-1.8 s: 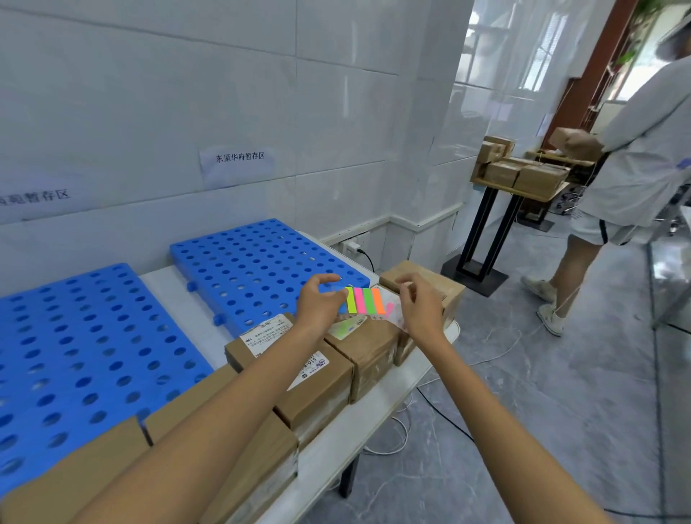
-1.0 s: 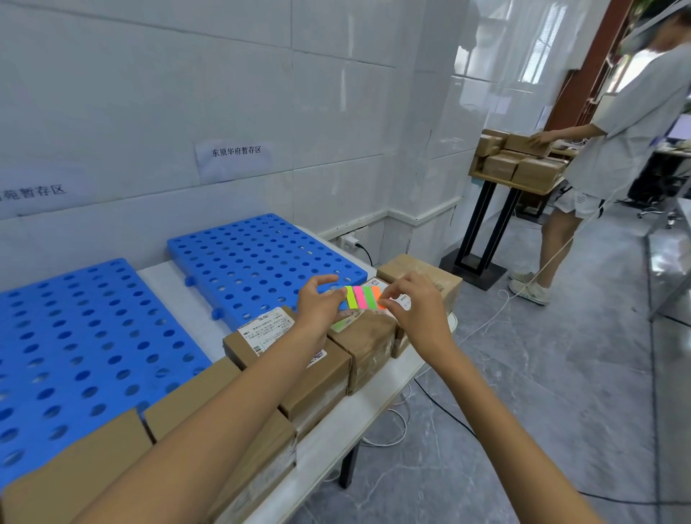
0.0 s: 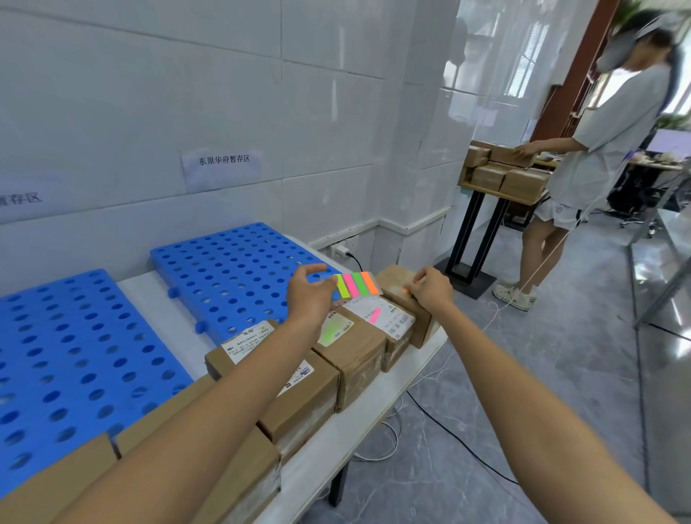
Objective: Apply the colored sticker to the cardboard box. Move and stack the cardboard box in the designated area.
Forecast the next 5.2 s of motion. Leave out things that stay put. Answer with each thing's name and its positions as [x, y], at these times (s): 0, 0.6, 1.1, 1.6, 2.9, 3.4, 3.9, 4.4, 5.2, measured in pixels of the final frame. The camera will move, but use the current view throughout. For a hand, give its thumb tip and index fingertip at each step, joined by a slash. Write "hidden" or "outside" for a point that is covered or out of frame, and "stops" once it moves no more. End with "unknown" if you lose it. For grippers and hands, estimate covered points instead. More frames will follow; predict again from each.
pad of multicolored sticky tabs: [354, 285] [242, 274] outside hidden hidden hidden hidden hidden hidden
left hand: [331, 275]/[325, 265] [210, 267]/[209, 259] outside unknown
right hand: [408, 284]/[415, 283] [295, 269]/[292, 273] outside unknown

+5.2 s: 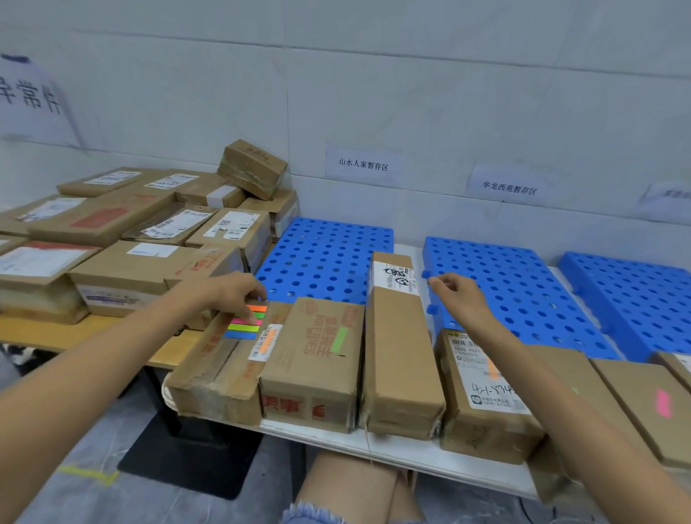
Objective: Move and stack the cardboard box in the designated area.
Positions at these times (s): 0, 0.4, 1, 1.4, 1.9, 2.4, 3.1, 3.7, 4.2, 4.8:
pad of multicolored sticky tabs: [246, 321] [265, 307] [328, 240] [399, 204] [406, 227] [401, 221] [443, 220] [457, 230] [392, 227] [371, 248]
green sticker strip: hidden hidden hidden hidden hidden hidden hidden hidden [401, 231] [399, 278]
left hand: [257, 321]/[265, 299] [279, 298]/[285, 289] [344, 227]/[343, 219] [401, 210]/[399, 202] [397, 226]/[398, 225] [400, 219]/[403, 219] [442, 219]/[443, 218] [463, 224]/[457, 233] [406, 218]/[396, 223] [378, 238]/[369, 244]
right hand: [433, 277]/[428, 281] [436, 268]/[428, 272] [407, 228]/[397, 232] [419, 215]/[420, 192] [418, 222]/[421, 205] [412, 217]/[410, 203] [456, 218]/[455, 211] [473, 226]/[474, 224] [405, 234]/[407, 232] [403, 267]/[404, 273]

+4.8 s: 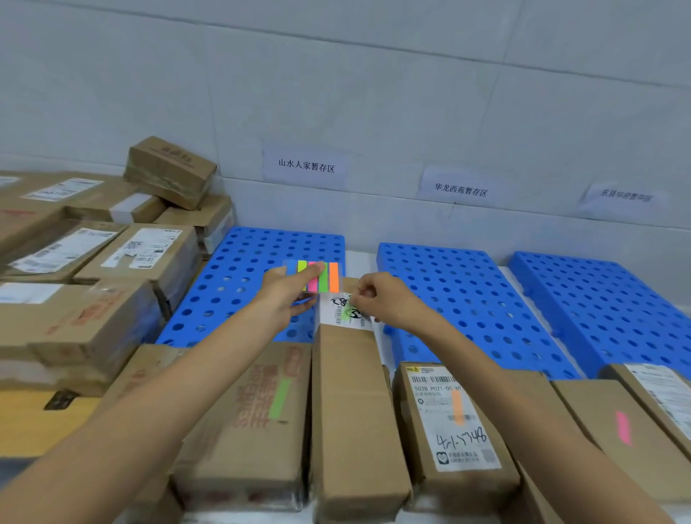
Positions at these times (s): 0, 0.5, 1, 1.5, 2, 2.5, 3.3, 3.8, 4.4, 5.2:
pad of multicolored sticky tabs: [314, 277] [316, 295] [284, 309] [270, 375] [262, 394] [262, 394] [262, 394] [262, 394] [262, 394] [250, 360]
long narrow cardboard box: [354, 398] [360, 399] [357, 394] [358, 391] [339, 292] [282, 168] [109, 173] [111, 185] stops
small cardboard box with white label: [95, 330] [95, 330] [95, 330] [95, 330] [95, 330] [95, 330] [95, 330] [109, 326] [169, 269] [323, 326]
green sticker strip: [349, 310] [347, 311] [348, 308] [348, 308] [360, 229] [265, 128] [66, 152] [80, 162] stops
left hand: [323, 264]/[312, 271] [325, 284]/[311, 292] [283, 303]/[282, 308] [260, 373]/[239, 338] [343, 251]/[340, 223] [261, 137]/[247, 124] [54, 140]/[68, 161] [55, 284]/[71, 284] [103, 263]/[151, 235] [239, 371]/[242, 338]
right hand: [354, 297]/[355, 303] [344, 297]/[354, 293] [367, 308]/[361, 316] [361, 342]/[361, 341] [362, 254]/[349, 250] [299, 145]/[299, 172] [143, 151]/[155, 162] [107, 302]/[125, 321] [134, 260]/[193, 277] [348, 318]/[346, 327]

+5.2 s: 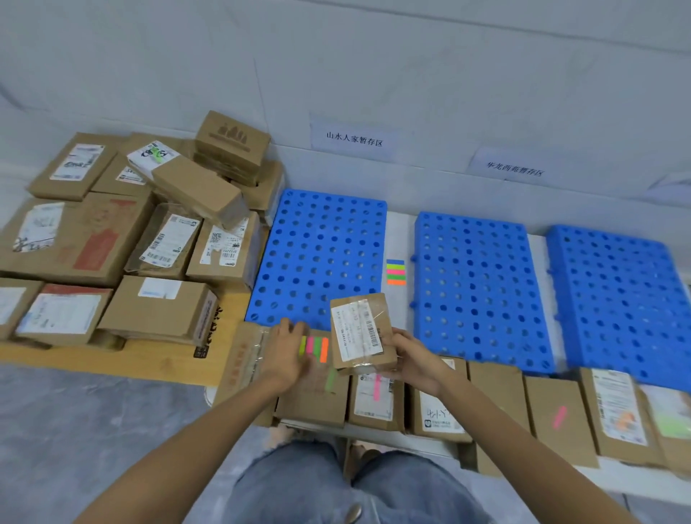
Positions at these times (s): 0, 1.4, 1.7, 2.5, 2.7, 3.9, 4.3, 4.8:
pad of multicolored sticky tabs: [312, 347] [286, 309] [288, 312] [257, 341] [264, 355] stops
small cardboard box with white label: [362, 332] [297, 352] [297, 352] [297, 352] [297, 352] [153, 245] [154, 229] [159, 231]
pink sticker strip: hidden hidden hidden [317, 346] [314, 345] [159, 243] [150, 223] [150, 223]
left hand: [306, 357]/[306, 333] [277, 294]/[284, 280] [278, 296]/[286, 282] [247, 327]/[251, 330] [256, 345]/[261, 345] [150, 236]/[139, 238] [133, 226]/[137, 221] [118, 324]/[120, 304]
right hand: [379, 341]/[378, 335] [290, 303]/[294, 288] [288, 304]/[289, 296] [325, 332]/[323, 336] [318, 327]/[318, 329] [206, 274]/[203, 264] [223, 302]/[209, 303] [191, 319]/[207, 308]

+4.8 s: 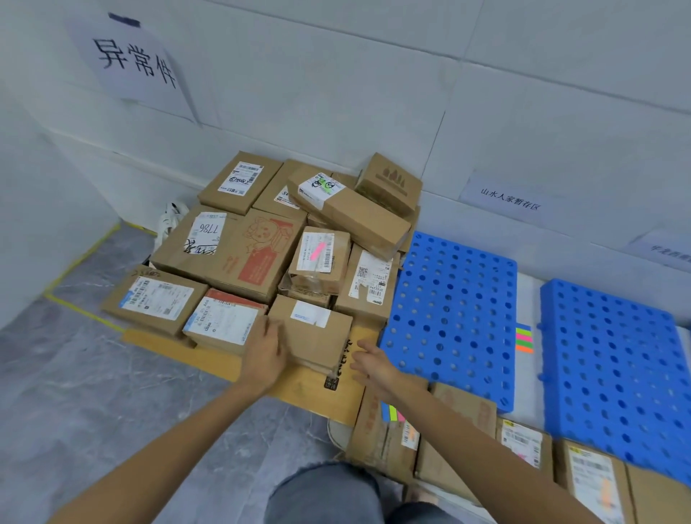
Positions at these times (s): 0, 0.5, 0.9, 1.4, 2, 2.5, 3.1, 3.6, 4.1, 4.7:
pad of multicolored sticky tabs: [393, 413] [393, 413] [393, 413] [393, 413] [397, 399] [399, 388] [439, 336] [486, 353] [490, 364] [474, 375]
medium cardboard box with wraparound label: [310, 333] [341, 340] [407, 351] [473, 370] [502, 435] [504, 436] [530, 453] stops
left hand: [278, 344]/[278, 324] [297, 325]/[294, 327] [371, 339]/[348, 319] [445, 354]/[438, 358] [451, 403]/[456, 392] [385, 396]/[396, 370] [439, 322]/[440, 321] [492, 337]/[498, 334] [499, 347]/[503, 344] [503, 357]/[485, 352]
right hand: [352, 357]/[357, 345] [383, 339]/[385, 330] [459, 347]/[454, 332] [490, 374]/[514, 359] [511, 414]/[502, 405] [507, 420]/[505, 414] [540, 379]/[536, 357] [526, 362]/[527, 338] [532, 370]/[532, 371] [498, 387]/[503, 386]

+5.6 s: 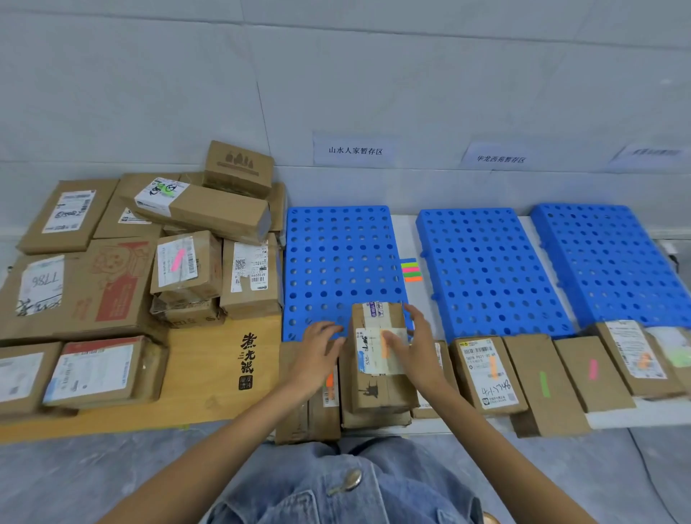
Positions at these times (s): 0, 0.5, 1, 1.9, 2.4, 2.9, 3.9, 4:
small cardboard box with white label: [186, 267] [186, 267] [186, 267] [230, 317] [235, 342] [213, 351] stops
medium cardboard box with wraparound label: [381, 355] [295, 322] [177, 351] [170, 361] stops
cardboard box with red stripe and large label: [103, 372] [103, 372] [103, 372] [103, 372] [103, 372] [104, 368] [81, 298] [150, 273]
pink sticker strip: [177, 260] [177, 260] [177, 260] [226, 313] [229, 339] [218, 345] stops
orange sticker strip: [384, 345] [294, 309] [165, 346] [156, 349] [151, 351] [151, 351] [151, 351] hidden
left hand: [344, 337]/[345, 328] [287, 311]/[281, 296] [160, 355]/[158, 334] [202, 317]/[203, 298] [217, 344]/[224, 319] [73, 396]/[57, 401] [29, 327]/outside [110, 302]/[78, 284]
right hand: [383, 331]/[401, 306] [314, 308]/[317, 271] [187, 371]/[192, 315] [245, 309]/[247, 285] [254, 350]/[257, 327] [109, 333]/[95, 341] [97, 286]/[78, 250] [169, 270]/[157, 235]

